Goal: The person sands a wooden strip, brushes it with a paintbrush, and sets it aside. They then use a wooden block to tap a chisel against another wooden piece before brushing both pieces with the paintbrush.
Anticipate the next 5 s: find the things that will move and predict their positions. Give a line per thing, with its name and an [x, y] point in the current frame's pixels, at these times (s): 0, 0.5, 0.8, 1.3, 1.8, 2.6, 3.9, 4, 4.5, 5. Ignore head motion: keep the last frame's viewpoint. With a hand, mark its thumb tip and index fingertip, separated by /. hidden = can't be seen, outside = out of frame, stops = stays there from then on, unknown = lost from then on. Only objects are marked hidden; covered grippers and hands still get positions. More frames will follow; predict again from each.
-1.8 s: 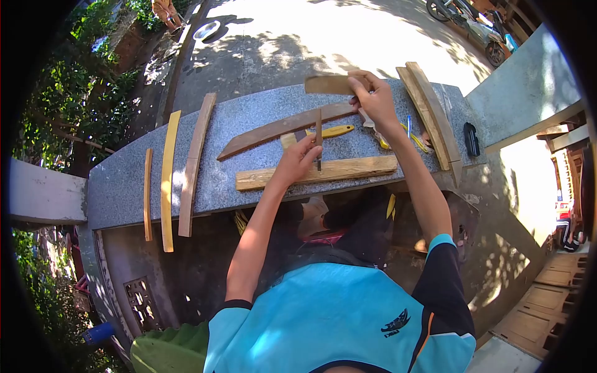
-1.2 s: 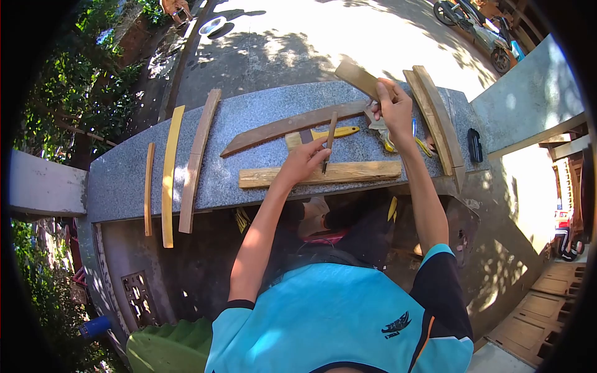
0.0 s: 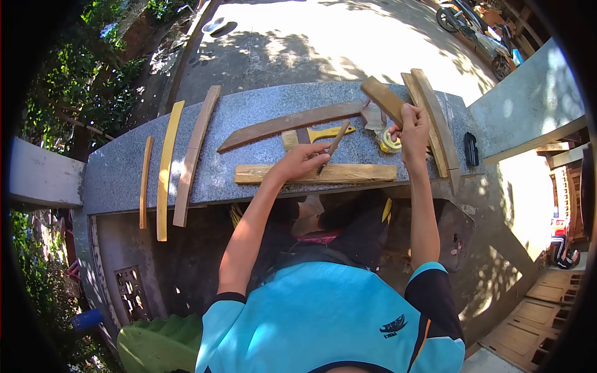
short wooden block: [386, 101] [405, 122] [419, 129] [413, 145] [402, 156] [417, 175] [397, 192] [386, 202] [381, 215] [416, 207]
wooden-handled chisel: [333, 147] [340, 152] [342, 154] [346, 162] [351, 165] [349, 172] [348, 173] [348, 176] [348, 188] [343, 185]
left hand: [328, 157]/[333, 145] [331, 161]/[336, 153] [333, 163]/[339, 157] [335, 168]/[341, 163] [341, 175]/[347, 164] [364, 166]/[356, 167] [360, 174]/[353, 176] [362, 176]/[355, 176] [360, 190]/[349, 189] [357, 189]/[353, 188]
right hand: [401, 105]/[400, 108] [416, 132]/[417, 135] [416, 142]/[418, 143] [415, 160]/[414, 161] [407, 173]/[399, 162] [415, 176]/[414, 174] [393, 193]/[394, 190] [385, 203]/[383, 202] [382, 215]/[378, 212] [415, 206]/[412, 200]

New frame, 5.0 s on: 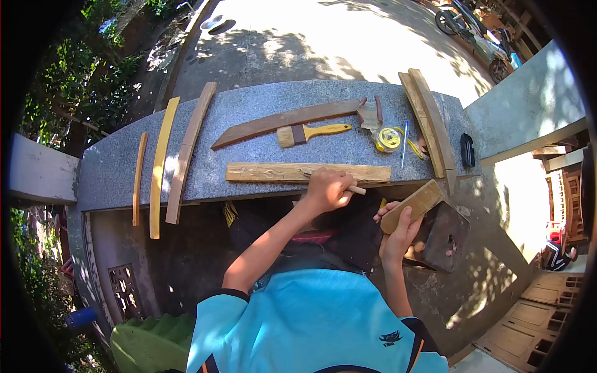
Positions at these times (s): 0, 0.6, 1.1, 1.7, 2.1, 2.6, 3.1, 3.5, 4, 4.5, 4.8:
short wooden block: [411, 207] [386, 216] [377, 218] [386, 208] [348, 138] [338, 131] [337, 132] [334, 132] [344, 132] stops
wooden-handled chisel: [338, 184] [340, 183] [340, 184] [333, 189] [282, 170] [270, 160] [281, 162] [260, 151] [318, 161] [304, 144] [305, 144]
left hand: [352, 188]/[348, 186] [350, 186]/[342, 184] [347, 189]/[343, 187] [349, 191]/[335, 188] [296, 173]/[293, 163] [281, 163]/[280, 158] [301, 171]/[287, 156] [278, 146]/[280, 152] [324, 165]/[325, 162] [256, 152]/[250, 156] [255, 150]/[250, 155]
right hand: [410, 206]/[408, 199] [382, 217]/[375, 215] [375, 220]/[371, 216] [380, 210]/[384, 205] [344, 154]/[353, 139] [337, 151]/[346, 138] [336, 149]/[343, 136] [331, 148]/[338, 136] [321, 149]/[309, 151] [308, 116]/[294, 115] [314, 115]/[301, 114]

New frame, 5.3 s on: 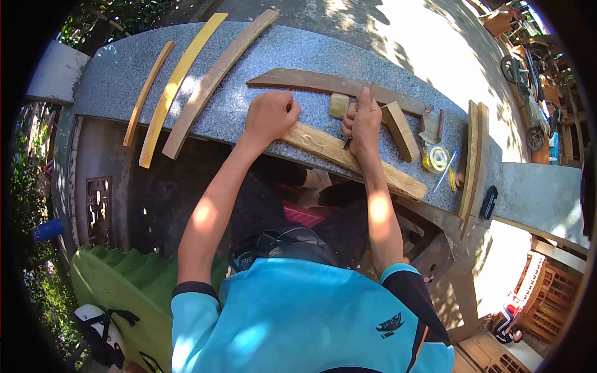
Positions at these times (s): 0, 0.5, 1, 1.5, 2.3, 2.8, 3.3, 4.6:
wooden-handled chisel: [357, 121] [348, 112] [352, 114] [348, 114] [355, 117] [342, 118] [357, 111] [346, 129]
thick light wooden plank: [342, 155] [342, 155] [342, 155] [342, 155] [342, 155] [342, 155] [347, 156] [293, 133]
yellow-handled paintbrush: [345, 107] [345, 107] [345, 107] [345, 107] [345, 107] [345, 107] [345, 107] [353, 84]
left hand: [297, 102]/[286, 108] [292, 100]/[284, 108] [293, 101]/[283, 107] [291, 100]/[282, 104] [290, 103]/[284, 107] [288, 105]/[282, 106] [317, 142]/[311, 123] [274, 150]/[274, 102]
right hand: [368, 87]/[359, 105] [344, 88]/[341, 105] [350, 88]/[347, 104] [342, 90]/[344, 106] [353, 89]/[352, 104] [332, 92]/[337, 106] [369, 88]/[353, 93] [362, 99]/[366, 78]

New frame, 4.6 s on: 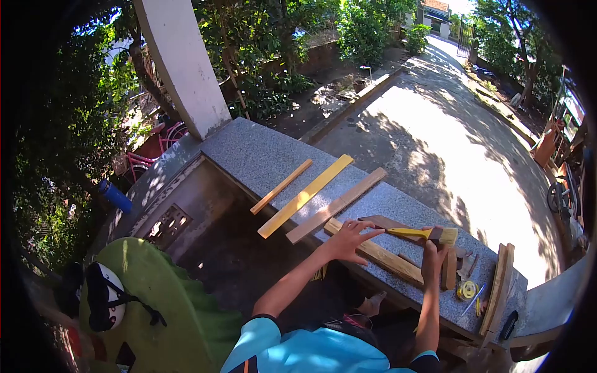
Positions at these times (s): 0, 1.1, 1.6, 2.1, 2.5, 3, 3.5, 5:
yellow-handled paintbrush: [423, 233] [404, 258] [408, 266] [409, 281] [332, 232] [428, 266] [412, 255] [425, 267]
left hand: [369, 262]/[380, 234] [406, 268]/[417, 252] [416, 274]/[420, 266] [415, 280]/[421, 274] [340, 231]/[340, 228] [432, 273]/[431, 266] [406, 259]/[404, 256] [415, 290]/[417, 286]
right hand: [426, 241]/[430, 230] [411, 280]/[420, 270] [414, 282]/[422, 270] [426, 281]/[428, 274] [433, 284]/[434, 275] [443, 283]/[447, 273] [446, 282]/[445, 273] [417, 270]/[421, 263]

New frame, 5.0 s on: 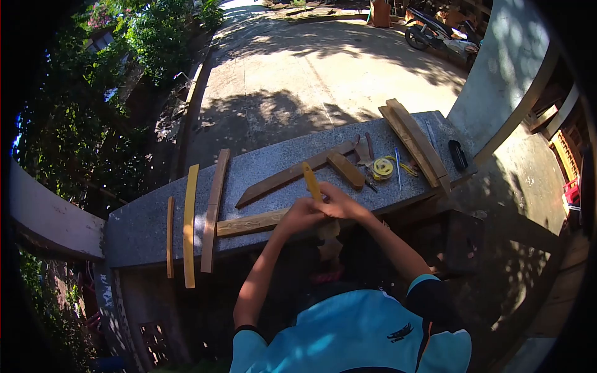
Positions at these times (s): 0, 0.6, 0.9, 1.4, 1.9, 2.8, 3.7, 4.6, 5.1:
thick light wooden plank: [280, 219] [282, 214] [279, 211] [281, 207] [280, 210] [275, 209] [274, 214] [278, 208] [281, 208]
yellow-handled paintbrush: [316, 191] [359, 208] [352, 203] [331, 219] [314, 182] [263, 200] [304, 196] [306, 191] [306, 190]
left hand: [327, 216]/[328, 211] [306, 219]/[302, 200] [304, 208]/[300, 197] [302, 208]/[302, 193] [305, 213]/[300, 185] [263, 200]/[263, 195] [303, 199]/[303, 193] [313, 211]/[313, 201] [293, 214]/[292, 199]
right hand: [310, 200]/[311, 191] [344, 213]/[342, 204] [338, 210]/[337, 203] [324, 232]/[320, 228] [303, 192]/[302, 189] [330, 204]/[323, 187] [329, 207]/[324, 193] [299, 204]/[289, 178] [296, 193]/[307, 186]

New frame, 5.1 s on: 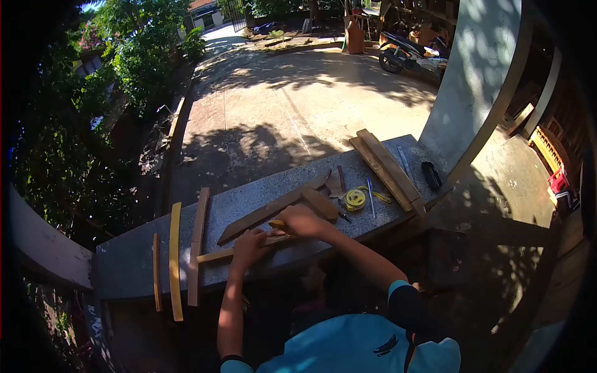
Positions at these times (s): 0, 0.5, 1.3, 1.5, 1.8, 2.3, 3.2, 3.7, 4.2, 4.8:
thick light wooden plank: [259, 244] [251, 234] [259, 200] [259, 195] [249, 193] [257, 181] [255, 187] [252, 183] [257, 180] [261, 186]
yellow-handled paintbrush: [281, 226] [305, 198] [225, 127] [183, 79] [221, 108] [309, 243] [307, 167] [313, 240] [291, 225] [287, 188]
left hand: [272, 248]/[270, 234] [269, 234]/[266, 219] [267, 169]/[259, 147] [262, 144]/[252, 124] [203, 138]/[223, 120] [227, 105]/[244, 98] [260, 91]/[268, 105] [221, 103]/[235, 111] [221, 102]/[250, 108] [220, 111]/[247, 116]
right hand: [272, 229]/[282, 222] [296, 189]/[289, 199] [204, 153]/[190, 138] [170, 130]/[171, 112] [202, 144]/[180, 135] [303, 241]/[296, 238] [306, 179]/[294, 171] [311, 244]/[303, 243] [290, 231]/[281, 226] [288, 199]/[276, 194]

